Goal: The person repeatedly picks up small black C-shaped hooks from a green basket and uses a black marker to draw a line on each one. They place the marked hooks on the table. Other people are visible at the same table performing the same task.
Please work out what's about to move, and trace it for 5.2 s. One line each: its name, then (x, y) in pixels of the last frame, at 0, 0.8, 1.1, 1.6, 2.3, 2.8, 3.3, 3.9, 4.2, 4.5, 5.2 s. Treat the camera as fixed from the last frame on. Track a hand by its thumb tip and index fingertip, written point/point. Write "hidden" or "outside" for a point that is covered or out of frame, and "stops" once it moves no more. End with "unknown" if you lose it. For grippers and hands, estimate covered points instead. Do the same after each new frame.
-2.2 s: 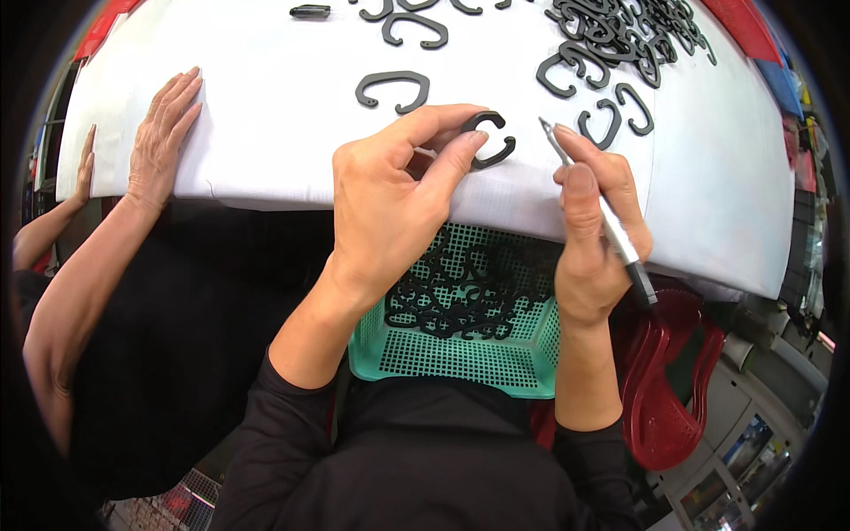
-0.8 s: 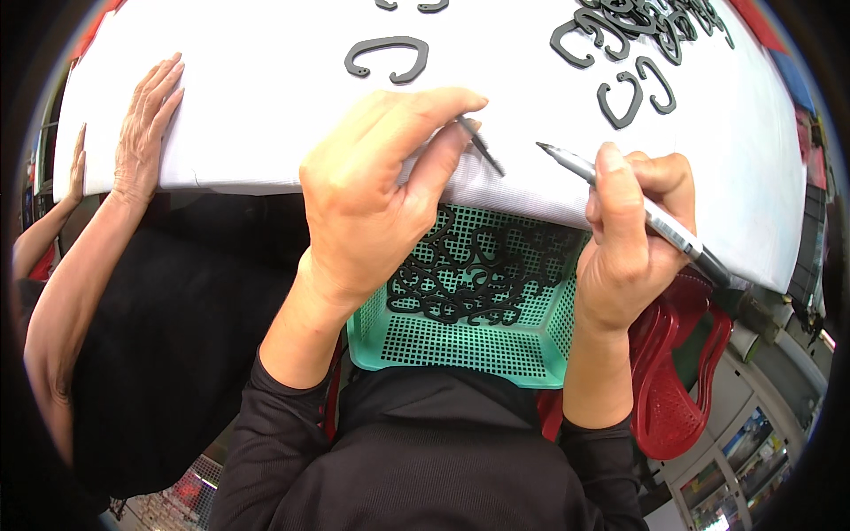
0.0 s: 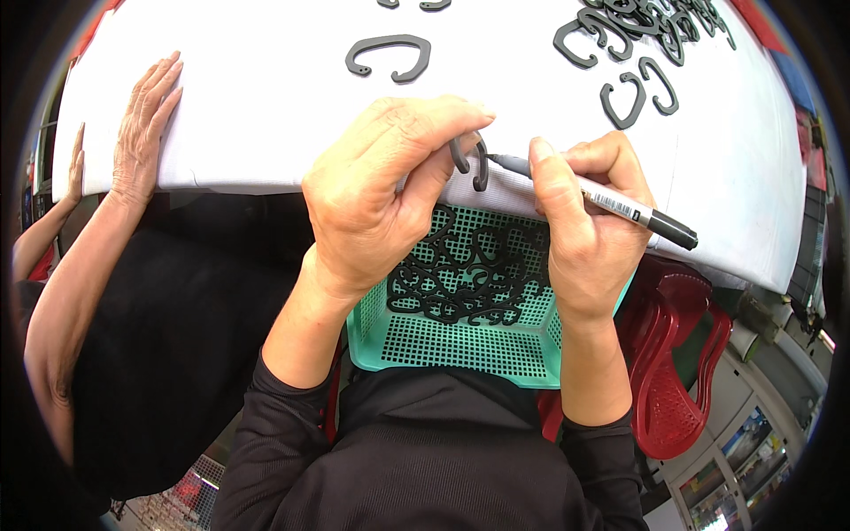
black and silver marker: (594, 195) (651, 156) (665, 181) (603, 183) (599, 180) (615, 179) (598, 172) (641, 159) (672, 171) (673, 173) (602, 166)
black C-shaped hook: (469, 159) (535, 160) (483, 107) (486, 107) (488, 108) (462, 145) (464, 150) hidden hidden hidden hidden
black C-shaped hook: (623, 101) (623, 101) (623, 101) (623, 101) (623, 101) (623, 101) (623, 101) (623, 98) (582, 99) (528, 92) (494, 99)
left hand: (445, 137)/(472, 108) (482, 138)/(532, 113) (463, 117)/(484, 70) (473, 115)/(492, 57) (472, 115)/(496, 60) (445, 130)/(467, 87) (443, 131)/(473, 90) (477, 242)/(539, 222) (533, 103)/(531, 64) (510, 85)/(510, 42) (478, 94)/(488, 62)
right hand: (537, 146)/(562, 176) (593, 113)/(591, 105) (618, 128)/(619, 97) (537, 141)/(558, 155) (531, 140)/(549, 151) (558, 135)/(572, 153) (527, 133)/(546, 153) (612, 129)/(628, 106) (606, 147)/(628, 110) (664, 133)/(628, 93) (547, 121)/(568, 147)

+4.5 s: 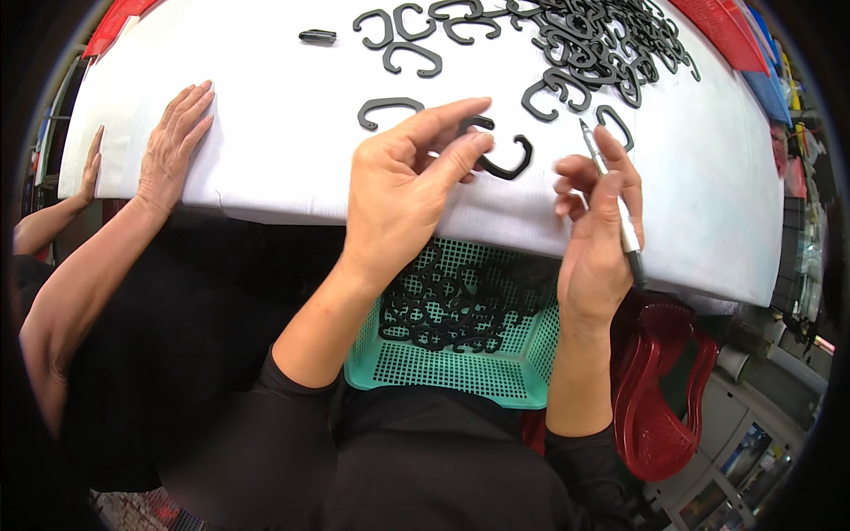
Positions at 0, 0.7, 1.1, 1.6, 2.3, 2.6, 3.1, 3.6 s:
black and silver marker: (616, 202) (557, 202) (554, 202) (597, 209) (554, 202) (553, 203) (593, 212) (572, 223)
black C-shaped hook: (497, 147) (471, 154) (472, 155) (470, 161) (456, 191) (456, 192) (461, 192) (487, 183)
left hand: (483, 143)/(486, 107) (460, 149)/(468, 124) (463, 150)/(469, 128) (447, 152)/(471, 126) (425, 173)/(475, 141) (425, 174)/(475, 141) (432, 175)/(488, 140) (470, 165)/(510, 103)
right hand: (604, 170)/(580, 141) (513, 169)/(530, 189) (511, 170)/(527, 190) (580, 172)/(580, 183) (503, 170)/(521, 193) (499, 172)/(517, 191) (549, 171)/(559, 171) (507, 178)/(534, 157)

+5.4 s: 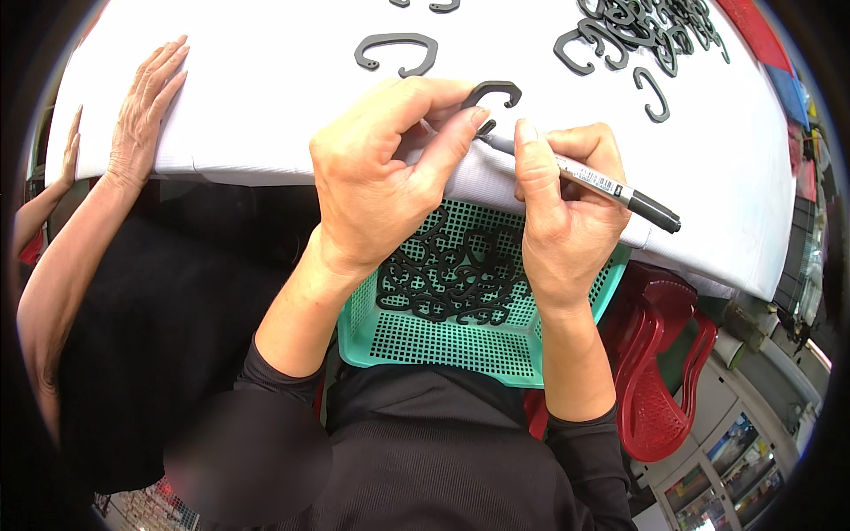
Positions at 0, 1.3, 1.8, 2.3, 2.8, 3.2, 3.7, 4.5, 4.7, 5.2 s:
black and silver marker: (582, 177) (584, 164) (678, 183) (594, 130) (623, 184) (593, 167) (582, 153) (646, 170) (619, 153) (589, 153)
black C-shaped hook: hidden (461, 155) (474, 247) hidden hidden hidden hidden hidden hidden hidden
black C-shaped hook: (576, 52) (576, 52) (576, 52) (546, 61) (481, 91) (479, 98) (482, 98) (479, 103) (480, 110) (460, 131)
right hand: (517, 131)/(536, 152) (515, 128)/(536, 156) (638, 113)/(638, 112) (546, 101)/(551, 84) (564, 132)/(574, 108) (523, 116)/(537, 139) (511, 108)/(528, 136) (610, 112)/(609, 136) (562, 101)/(571, 126) (517, 115)/(533, 141)

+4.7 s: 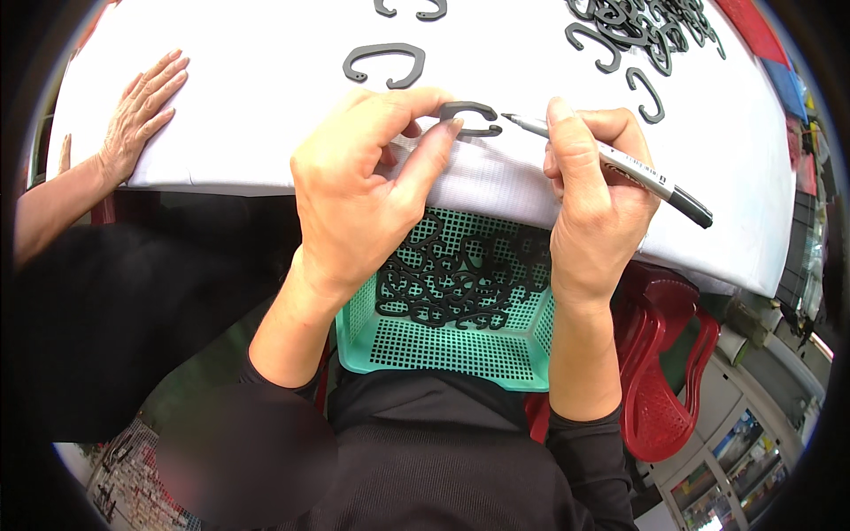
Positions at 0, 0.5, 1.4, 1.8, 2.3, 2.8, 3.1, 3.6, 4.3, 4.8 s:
black and silver marker: (611, 159) (580, 160) (606, 187) (639, 171) (627, 169) (578, 168) (572, 167) (574, 170) (574, 157) (604, 172)
black C-shaped hook: (469, 119) (450, 140) (458, 147) (494, 138) (459, 113) (465, 108) (465, 107) (465, 111) (448, 147) (441, 153)
left hand: (435, 126)/(440, 97) (416, 134)/(439, 97) (430, 144)/(461, 104) (437, 126)/(462, 72) (441, 122)/(445, 86) (455, 113)/(449, 88) (455, 112)/(449, 88) (452, 118)/(449, 90) (429, 129)/(451, 96) (422, 138)/(453, 104)
right hand: (552, 107)/(562, 132) (506, 124)/(523, 149) (524, 118)/(530, 109) (547, 113)/(558, 107) (571, 122)/(556, 100) (505, 126)/(525, 140) (499, 126)/(520, 143) (508, 132)/(529, 149) (502, 126)/(518, 147) (556, 130)/(564, 136)

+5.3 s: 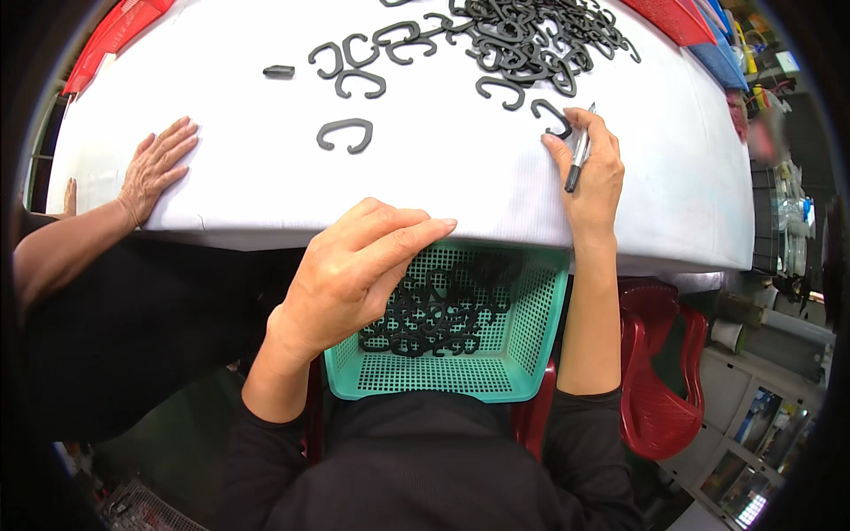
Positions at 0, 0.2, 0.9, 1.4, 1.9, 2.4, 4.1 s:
black and silver marker: (582, 149) (572, 155) (539, 176) (491, 189) (497, 195) (483, 189) (482, 190)
black C-shaped hook: (552, 118) (547, 116) (432, 169) (401, 159) (402, 163) (389, 192) (409, 163)
left hand: (408, 246)/(445, 222) (420, 222)/(452, 198) (420, 165)/(424, 139) (394, 158)/(393, 142) (393, 163)/(394, 138) (377, 185)/(398, 152) (392, 169)/(407, 131)
right hand: (551, 141)/(573, 115) (544, 145)/(560, 121) (493, 145)/(479, 132) (434, 167)/(454, 181) (448, 170)/(466, 186) (428, 172)/(446, 187) (426, 168)/(446, 185)

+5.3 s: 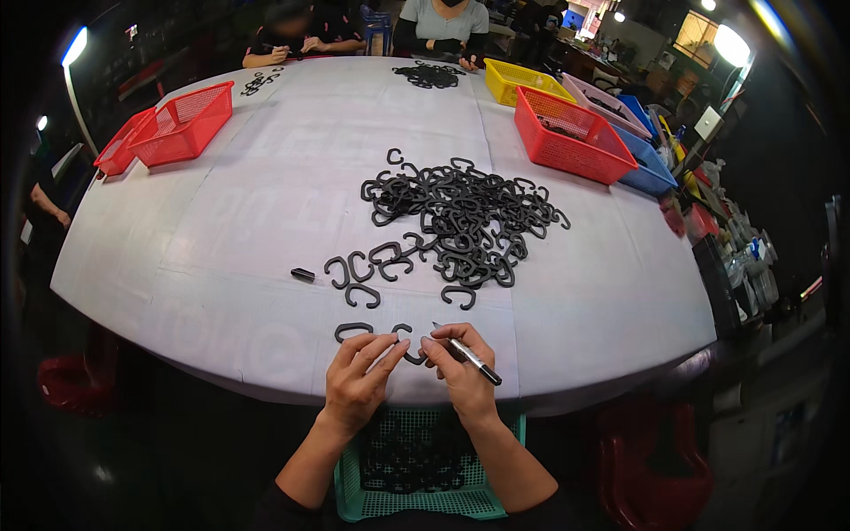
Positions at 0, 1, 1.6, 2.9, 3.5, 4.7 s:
black and silver marker: (467, 353) (454, 368) (452, 368) (451, 364) (463, 360) (483, 356)
black C-shaped hook: (410, 344) (400, 355) (401, 352) (393, 374) (394, 378) hidden
black C-shaped hook: (355, 332) (355, 332) (355, 332) (355, 332) (355, 332) (391, 353)
left hand: (383, 362)/(406, 341) (392, 361)/(386, 355) (394, 361)/(388, 355) (379, 372)/(389, 354) (384, 376)/(392, 362) (386, 352)/(386, 337)
right hand: (426, 341)/(433, 337) (420, 357)/(433, 367) (415, 357)/(429, 369) (413, 356)/(427, 366) (432, 350)/(441, 357) (448, 342)/(448, 327)

